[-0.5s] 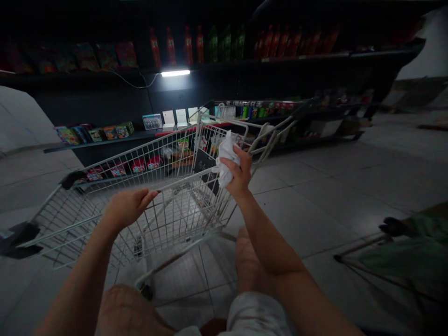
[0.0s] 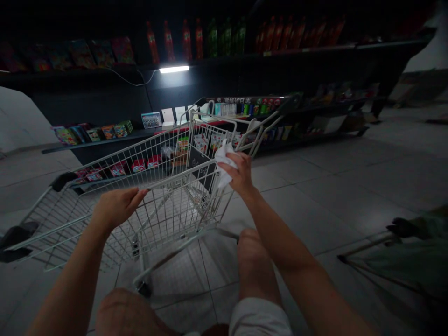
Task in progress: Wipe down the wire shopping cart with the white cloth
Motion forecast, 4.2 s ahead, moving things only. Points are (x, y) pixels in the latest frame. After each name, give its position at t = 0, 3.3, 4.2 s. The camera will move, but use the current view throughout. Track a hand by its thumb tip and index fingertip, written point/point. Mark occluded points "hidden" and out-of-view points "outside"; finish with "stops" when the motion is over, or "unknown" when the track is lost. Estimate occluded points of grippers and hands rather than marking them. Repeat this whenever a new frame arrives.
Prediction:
white cloth: (224, 163) (202, 195) (227, 140)
right hand: (222, 166)/(219, 162) (200, 189)/(201, 188) (223, 150)/(222, 142)

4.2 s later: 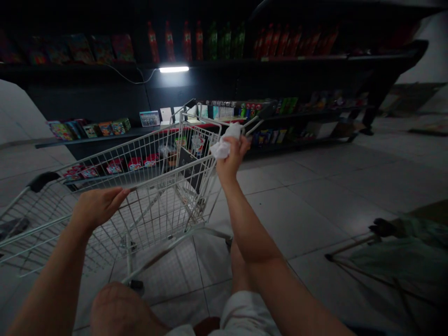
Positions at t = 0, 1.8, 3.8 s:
wire shopping cart: hidden (120, 193) (111, 194)
white cloth: (225, 142) hidden (164, 203)

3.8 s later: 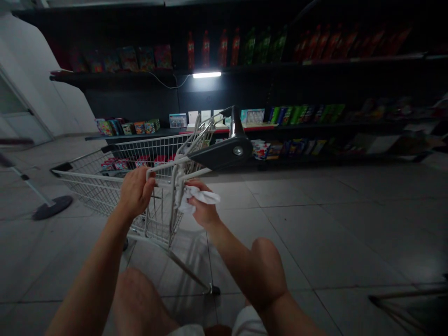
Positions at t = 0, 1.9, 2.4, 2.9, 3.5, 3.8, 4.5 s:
wire shopping cart: (150, 182) (163, 177) (160, 181) (165, 179) (171, 178) (173, 179) (176, 177)
white cloth: (195, 198) (172, 208) (170, 235) (181, 215) (198, 182) (174, 200) (163, 183)
left hand: (154, 181)/(157, 178) (180, 185)/(168, 180) (169, 189)/(167, 176) unknown
right hand: (185, 198)/(184, 191) (168, 204)/(169, 190) (170, 238)/(171, 231) unknown

